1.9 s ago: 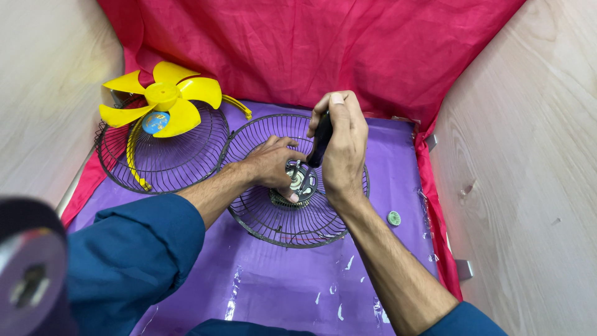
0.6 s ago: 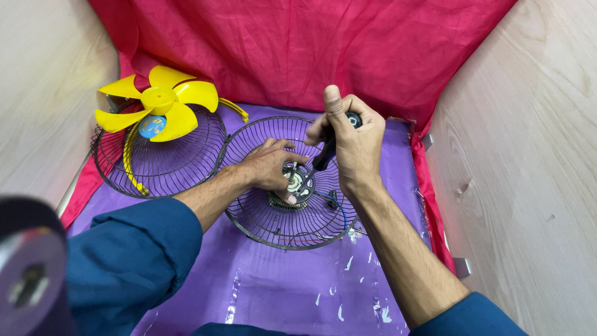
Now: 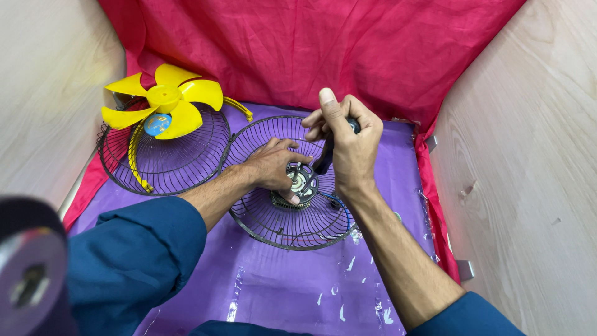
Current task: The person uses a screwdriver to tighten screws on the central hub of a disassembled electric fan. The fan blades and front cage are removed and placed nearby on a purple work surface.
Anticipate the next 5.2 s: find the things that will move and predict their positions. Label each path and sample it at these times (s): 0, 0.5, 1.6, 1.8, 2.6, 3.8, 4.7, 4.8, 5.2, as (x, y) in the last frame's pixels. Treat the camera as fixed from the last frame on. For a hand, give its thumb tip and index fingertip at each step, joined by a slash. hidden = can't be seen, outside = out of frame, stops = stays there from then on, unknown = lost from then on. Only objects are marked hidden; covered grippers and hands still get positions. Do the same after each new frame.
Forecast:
right hand: (329, 89)/(328, 122) (355, 95)/(326, 99) (311, 97)/(300, 128) (318, 84)/(308, 133) (309, 96)/(307, 139) (351, 78)/(337, 122) (311, 115)/(318, 95) (316, 110)/(316, 102) (311, 116)/(306, 106)

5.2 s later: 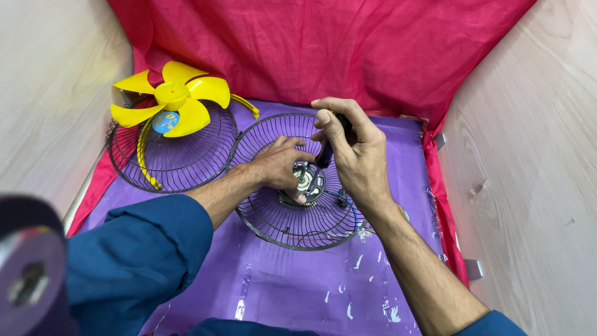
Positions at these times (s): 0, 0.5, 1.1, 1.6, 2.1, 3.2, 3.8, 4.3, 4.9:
right hand: (322, 116)/(317, 105) (319, 123)/(322, 98) (315, 132)/(323, 100) (324, 129)/(325, 91) (334, 123)/(338, 90) (320, 125)/(330, 88) (318, 126)/(327, 89) (322, 130)/(336, 94) (324, 128)/(334, 92)

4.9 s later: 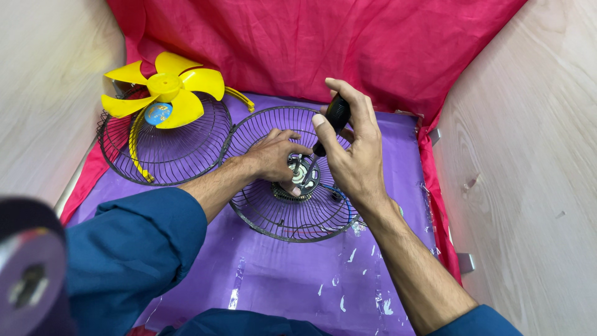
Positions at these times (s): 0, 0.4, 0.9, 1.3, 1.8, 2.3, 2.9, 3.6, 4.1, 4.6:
right hand: (318, 120)/(328, 83) (304, 121)/(316, 92) (314, 121)/(323, 83) (310, 119)/(319, 87) (309, 124)/(323, 94) (315, 117)/(323, 83) (316, 116)/(322, 89) (307, 116)/(313, 92) (309, 112)/(310, 88) (318, 108)/(313, 80)

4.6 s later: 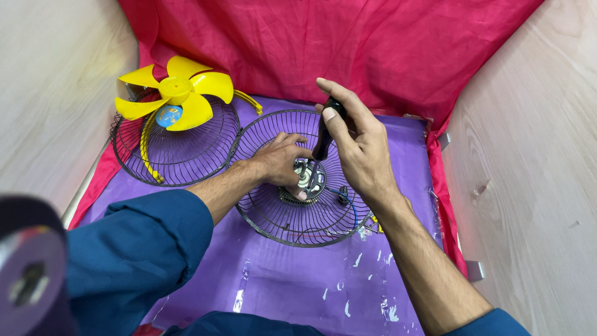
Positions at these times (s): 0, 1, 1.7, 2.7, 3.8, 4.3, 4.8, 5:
right hand: (325, 113)/(321, 84) (327, 117)/(332, 90) (324, 113)/(324, 85) (326, 115)/(332, 100) (317, 116)/(323, 98) (319, 116)/(321, 87) (331, 108)/(330, 82) (321, 118)/(329, 98)

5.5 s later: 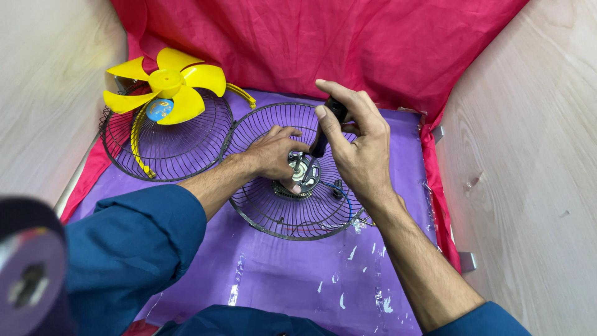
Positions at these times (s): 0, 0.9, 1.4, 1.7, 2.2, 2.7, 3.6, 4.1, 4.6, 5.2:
right hand: (318, 111)/(320, 84) (317, 107)/(319, 83) (311, 113)/(320, 94) (322, 106)/(321, 76) (332, 107)/(328, 76) (328, 107)/(326, 80) (318, 112)/(328, 89) stops

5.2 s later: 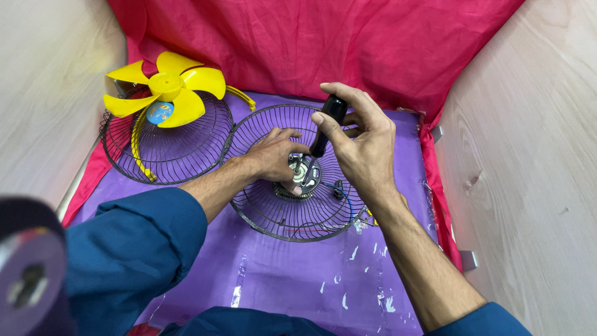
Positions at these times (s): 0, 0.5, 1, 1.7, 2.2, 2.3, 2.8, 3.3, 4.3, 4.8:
right hand: (316, 118)/(325, 89) (322, 116)/(327, 87) (334, 112)/(334, 76) (319, 114)/(322, 88) (322, 113)/(328, 80) (315, 120)/(323, 90) (326, 113)/(326, 80) (321, 112)/(325, 86) (318, 109)/(321, 91) (344, 83)/(320, 93)

